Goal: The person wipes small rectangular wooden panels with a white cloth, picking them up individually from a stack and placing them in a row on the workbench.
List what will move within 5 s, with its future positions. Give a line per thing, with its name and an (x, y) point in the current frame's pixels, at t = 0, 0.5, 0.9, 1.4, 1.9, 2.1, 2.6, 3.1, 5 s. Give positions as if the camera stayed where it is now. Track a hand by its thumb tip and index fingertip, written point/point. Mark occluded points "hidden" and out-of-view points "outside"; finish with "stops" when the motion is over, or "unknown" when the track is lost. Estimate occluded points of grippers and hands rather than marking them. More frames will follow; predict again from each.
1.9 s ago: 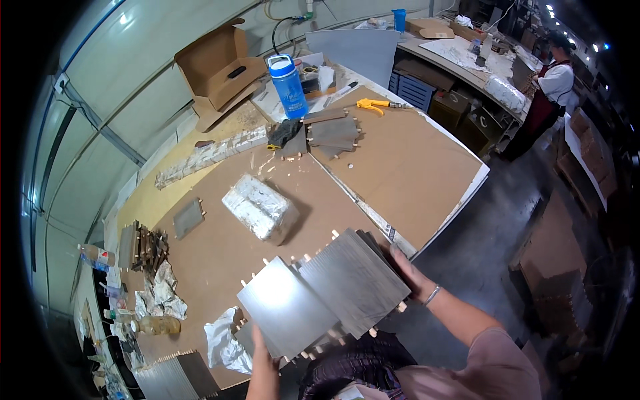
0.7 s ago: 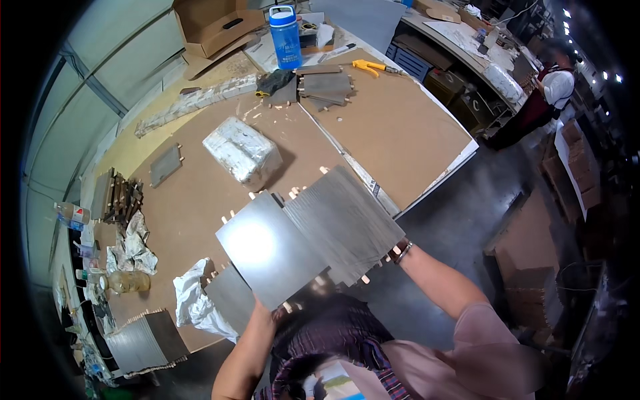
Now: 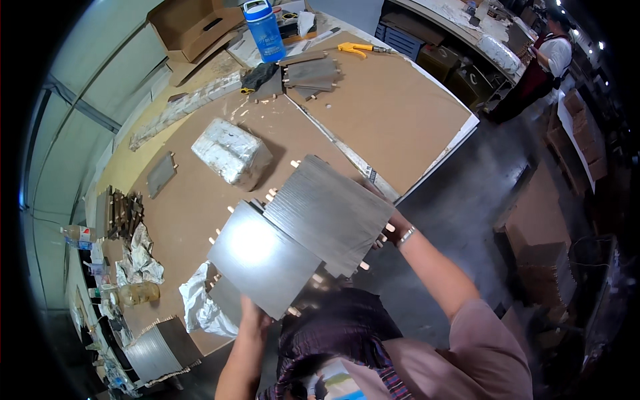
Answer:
large double stack of gray wooden panels: (298, 238) (301, 234) (311, 239) (330, 245) (329, 249) (319, 241) stops
small batch of gray wooden panels: (263, 260) (273, 254) (286, 260) (307, 271) (305, 279) (297, 277) (307, 290) (245, 332) (249, 304)
left hand: (250, 267)/(264, 261) (252, 214)/(255, 198) (261, 227)/(266, 208) (263, 198)/(274, 191) (268, 212)/(285, 220) (229, 214)/(235, 202) (260, 300)/(247, 266) (213, 313)/(199, 297) (177, 296)/(180, 288)
right hand: (362, 186)/(348, 189) (355, 274)/(339, 268) (353, 274)/(338, 268) (354, 283)/(332, 277) (340, 292)/(331, 285) (366, 296)/(363, 290) (335, 319)/(347, 309) (253, 352)/(248, 324) (245, 325)/(247, 301)

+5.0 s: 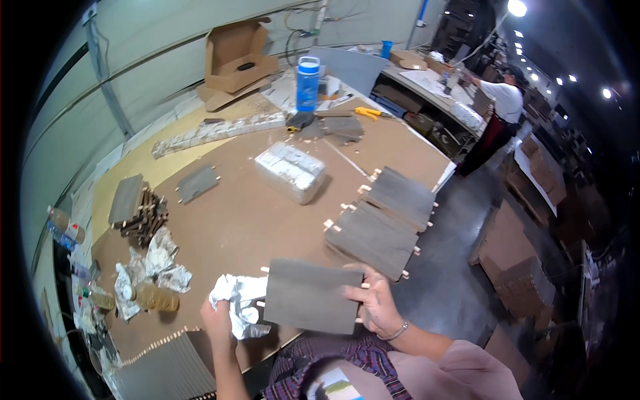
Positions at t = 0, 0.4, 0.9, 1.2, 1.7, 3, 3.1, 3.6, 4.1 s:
small batch of gray wooden panels: (312, 297) (306, 290) (299, 285) (300, 285) (305, 284) (308, 280) stops
white cloth: (240, 303) (275, 305) (237, 326) (240, 346) (300, 298) (154, 361) (162, 355) (225, 336) (198, 338)
gray wooden panel with dowels: hidden hidden hidden hidden hidden (233, 343) (237, 340) (258, 371) (237, 345)
left hand: (224, 295)/(227, 288) (257, 299)/(260, 298) (215, 328)/(216, 322) (223, 352)/(223, 347) (303, 305)/(289, 297) (155, 358)/(146, 343) (181, 365)/(168, 345) (221, 357)/(225, 344) (203, 332)/(197, 312)
right hand: (344, 289)/(345, 267) (411, 240)/(426, 215) (302, 314)/(297, 302) (291, 321)/(281, 302) (320, 295)/(320, 270) (240, 346)/(237, 333) (245, 346)/(239, 332) (253, 363)/(245, 339) (254, 354)/(247, 331)

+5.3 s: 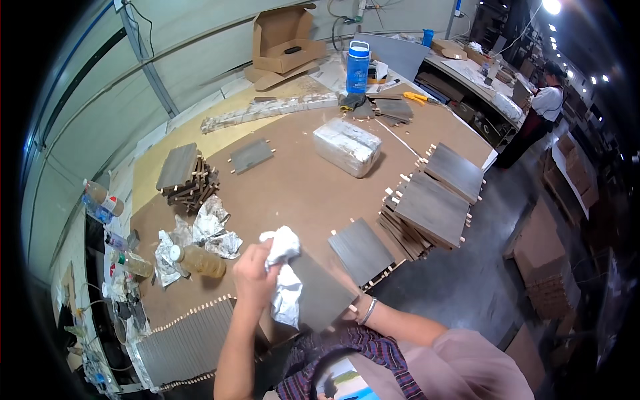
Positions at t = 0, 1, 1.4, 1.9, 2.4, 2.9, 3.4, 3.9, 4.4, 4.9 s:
white cloth: (284, 270) (270, 269) (261, 268) (262, 262) stops
gray wooden panel with dowels: (318, 292) (348, 271) (347, 271) (344, 281) (331, 287) (336, 267) (348, 255) (350, 258) (343, 293) (334, 288)
small gray sanding pad: hidden hidden hidden (185, 268) (250, 296) (298, 328) (311, 312) (316, 293) (323, 272) (280, 291)
left hand: (281, 262)/(280, 242) (265, 272)/(257, 258) (283, 288)/(279, 277) (188, 268)/(181, 265) (235, 300)/(229, 278) (288, 337)/(288, 315) (309, 326)/(305, 304) (294, 309)/(294, 287) (320, 282)/(309, 262) (283, 299)/(282, 281)
right hand: (328, 262)/(302, 270) (384, 247)/(320, 255) (377, 250)/(327, 250) (370, 258)/(328, 258) (354, 279)/(334, 267) (357, 261)/(343, 248) (367, 253)/(356, 242) (367, 257)/(359, 243) (338, 291)/(332, 271) (347, 298)/(344, 275)

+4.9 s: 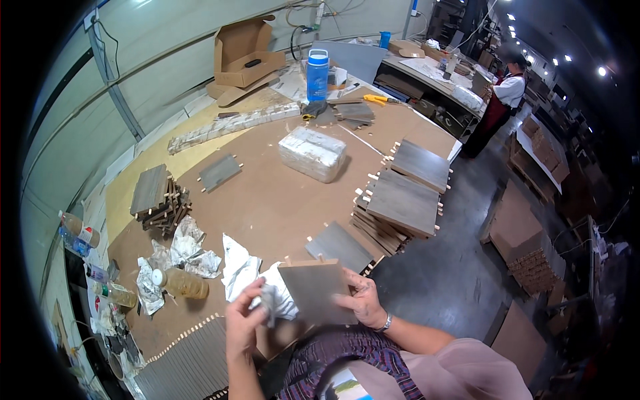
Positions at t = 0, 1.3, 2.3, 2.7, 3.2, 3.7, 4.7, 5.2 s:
gray wooden panel with dowels: (318, 293) (320, 288) (318, 291) (318, 305) (317, 267) (333, 264) (349, 248) (349, 248)
gray wooden panel with dowels: hidden hidden hidden hidden hidden hidden (260, 332) (283, 287)
small gray sanding pad: (266, 303) hidden (335, 314) (287, 271) (335, 299) hidden hidden hidden
left hand: (270, 310)/(266, 293) (281, 296)/(272, 285) (330, 326)/(322, 305) (288, 281)/(277, 263) (326, 310)/(319, 289) (260, 335)/(249, 319) (233, 373)/(220, 361) (284, 343)/(274, 328)
right hand: (333, 300)/(326, 279) (339, 290)/(308, 289) (331, 269)/(305, 279) (321, 278)/(299, 290) (336, 240)/(303, 248) (345, 243)/(337, 233) (256, 329)/(254, 319) (294, 281)/(287, 271)

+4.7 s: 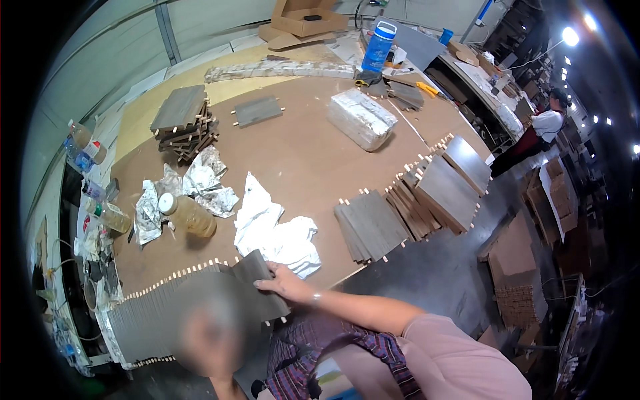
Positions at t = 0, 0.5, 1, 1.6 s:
gray wooden panel with dowels: (261, 287) (306, 244) (331, 238) (330, 244)
left hand: (227, 328)/(214, 312) (294, 305)/(289, 287) (270, 282)/(267, 267) (305, 287)/(302, 272)
right hand: (259, 283)/(258, 272) (321, 240)/(313, 228) (347, 234)/(339, 222) (347, 245)/(340, 230)

